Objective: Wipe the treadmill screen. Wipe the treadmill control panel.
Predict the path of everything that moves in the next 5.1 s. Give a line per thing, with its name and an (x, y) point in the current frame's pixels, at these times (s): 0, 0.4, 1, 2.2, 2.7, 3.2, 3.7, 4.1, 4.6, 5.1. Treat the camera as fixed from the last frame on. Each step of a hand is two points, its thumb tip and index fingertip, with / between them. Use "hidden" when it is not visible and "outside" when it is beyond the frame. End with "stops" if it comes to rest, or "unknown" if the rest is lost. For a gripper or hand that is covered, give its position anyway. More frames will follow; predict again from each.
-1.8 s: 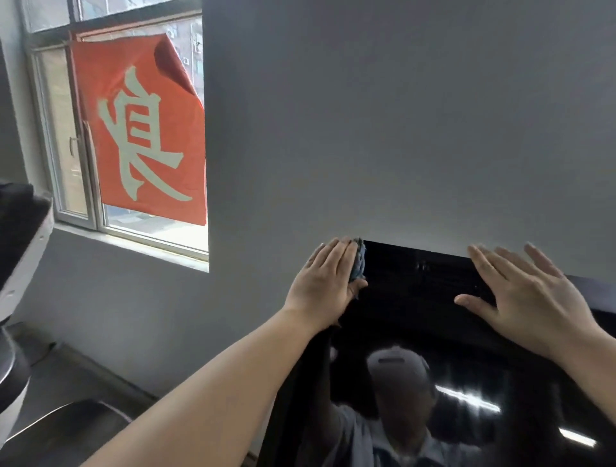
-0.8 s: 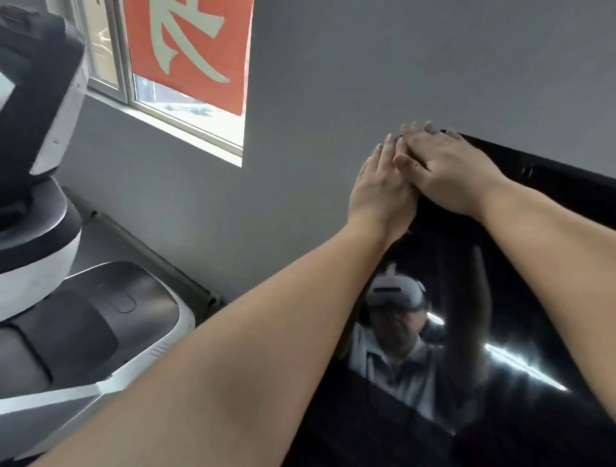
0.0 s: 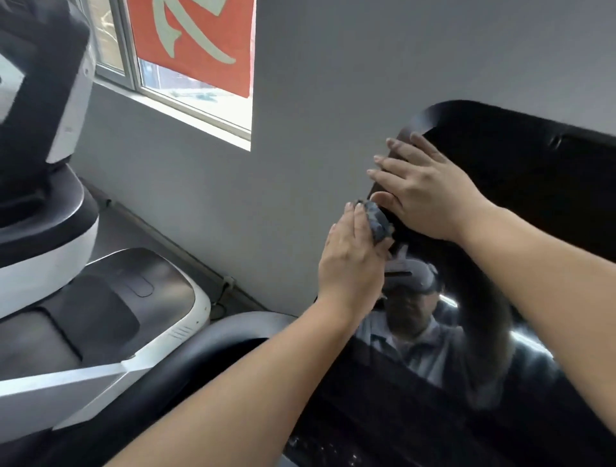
blue wavy-striped cleaning cloth: (376, 221) (337, 298) (325, 332) (322, 373) (294, 396) outside outside (322, 459) (315, 459) outside
left hand: (382, 234)/(354, 211) (346, 300)/(319, 279) (334, 345)/(304, 309) (329, 402)/(298, 344) (293, 358)/(303, 311) (229, 424)/(229, 420) (293, 418)/(295, 385) (249, 434)/(254, 400) (353, 371)/(355, 312) (359, 416)/(394, 376)
right hand: (376, 189)/(380, 168) (370, 189)/(376, 165) (371, 188)/(373, 163) (342, 441)/(353, 383) (309, 411)/(344, 373) outside outside outside outside/(288, 438) outside

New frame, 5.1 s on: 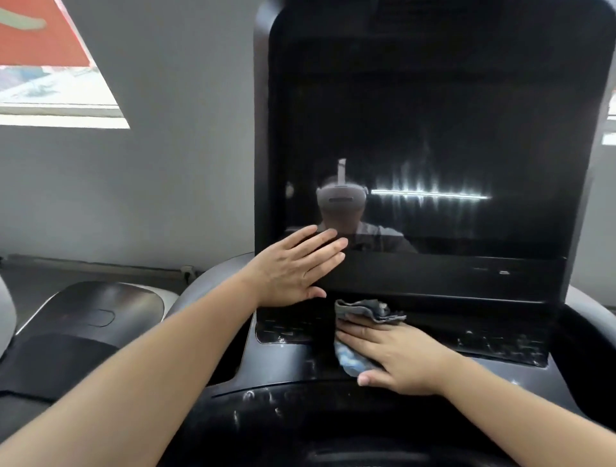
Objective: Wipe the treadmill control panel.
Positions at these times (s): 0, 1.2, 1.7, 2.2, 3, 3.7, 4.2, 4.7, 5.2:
blue wavy-striped cleaning cloth: (360, 332) (383, 334) (479, 359) (499, 371) (525, 382) (521, 371) (512, 375) (525, 381) (550, 409)
left hand: (326, 285)/(339, 244) (326, 283)/(340, 245) (326, 283)/(341, 243) (326, 283)/(339, 244) (326, 284)/(339, 244) (330, 283)/(342, 243) (436, 319)/(432, 287) (505, 354)/(471, 342) (546, 407)/(510, 406)
right hand: (353, 372)/(340, 329) (376, 373)/(360, 325) (480, 368)/(457, 337) (497, 379)/(479, 336) (516, 385)/(509, 352) (519, 376)/(513, 339) (513, 372)/(498, 330) (551, 383)/(547, 362) (575, 425)/(556, 400)

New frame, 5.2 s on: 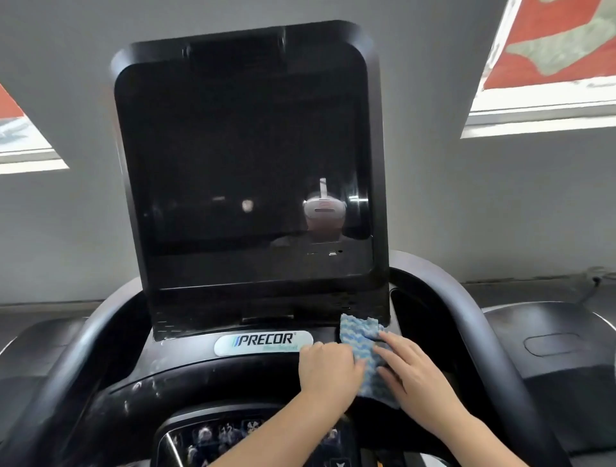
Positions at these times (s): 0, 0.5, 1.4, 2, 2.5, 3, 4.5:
blue wavy-striped cleaning cloth: (367, 356) (351, 356) (295, 352) (193, 338) (198, 369) (181, 367) (217, 348)
left hand: (359, 354)/(341, 360) (249, 361)/(240, 332) (226, 365)/(222, 331) (170, 357)/(164, 324) (200, 378)/(200, 338) (184, 368)/(184, 338) (218, 353)/(230, 317)
right hand: (381, 365)/(376, 349) (350, 359)/(352, 329) (290, 355)/(294, 329) (181, 369)/(169, 338) (269, 357)/(269, 334) (272, 357)/(268, 333) (273, 360)/(268, 334)

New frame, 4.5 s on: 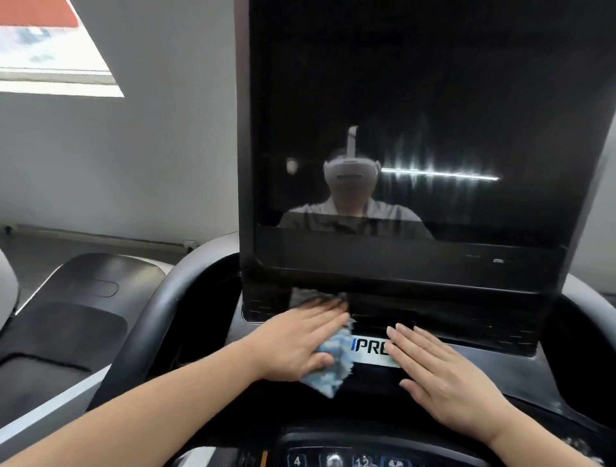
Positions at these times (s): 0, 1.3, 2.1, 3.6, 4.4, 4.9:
blue wavy-striped cleaning cloth: (327, 347) (226, 387) (220, 391) outside outside outside
left hand: (330, 354)/(340, 310) (214, 433)/(201, 370) (202, 419)/(205, 405) outside outside/(308, 435) outside/(312, 429)
right hand: (401, 376)/(390, 341) (221, 387)/(229, 336) (233, 397)/(234, 363) outside outside/(319, 421) outside/(455, 432)

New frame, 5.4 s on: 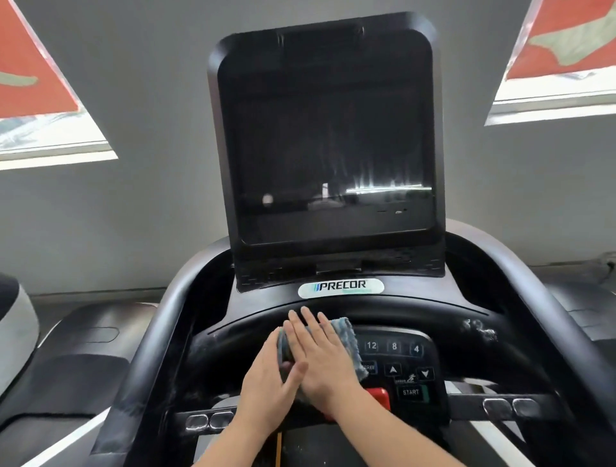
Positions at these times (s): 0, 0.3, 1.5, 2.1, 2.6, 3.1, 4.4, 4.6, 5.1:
blue wavy-striped cleaning cloth: (332, 351) (374, 356) (409, 374) (414, 389) (407, 374) (417, 382) (276, 379) (284, 357) (284, 379)
left hand: (305, 362)/(280, 322) (305, 364)/(277, 322) (305, 356)/(283, 327) (318, 365)/(286, 340) (320, 368)/(286, 341) (322, 371)/(290, 339) (311, 407)/(298, 365) (319, 378)/(305, 336) (340, 402)/(306, 352)
right hand: (290, 359)/(290, 321) (364, 348)/(379, 319) (412, 366)/(428, 341) (401, 385)/(417, 354) (395, 372)/(407, 340) (396, 378)/(407, 346) (377, 333)/(380, 310) stops

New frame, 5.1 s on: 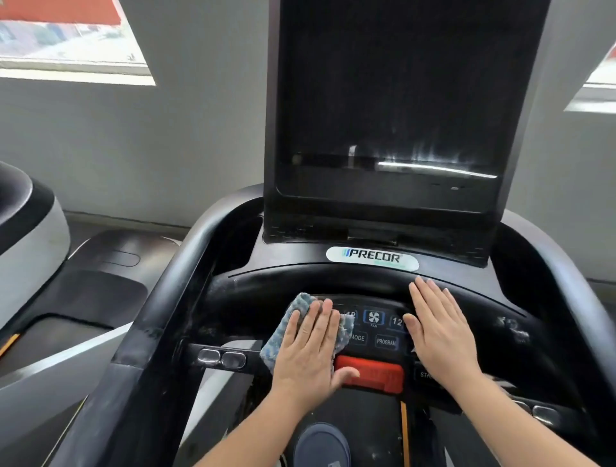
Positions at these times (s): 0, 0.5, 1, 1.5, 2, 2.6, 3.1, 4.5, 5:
blue wavy-striped cleaning cloth: (300, 335) (299, 358) (296, 359) (299, 350) (299, 353) (326, 331) (296, 341) (555, 341) (522, 328)
left hand: (354, 369)/(327, 314) (356, 397)/(325, 336) (354, 391)/(325, 335) (358, 373)/(333, 317) (352, 382)/(334, 319) (339, 323)/(313, 278) (288, 321)/(268, 313) (522, 315)/(515, 311) (503, 299)/(491, 287)
right hand: (409, 309)/(416, 286) (405, 313)/(415, 287) (401, 317)/(413, 290) (398, 319)/(413, 291) (398, 320)/(414, 289) (360, 309)/(369, 284) (303, 300)/(316, 273) (599, 349)/(599, 354) (521, 316)/(521, 303)

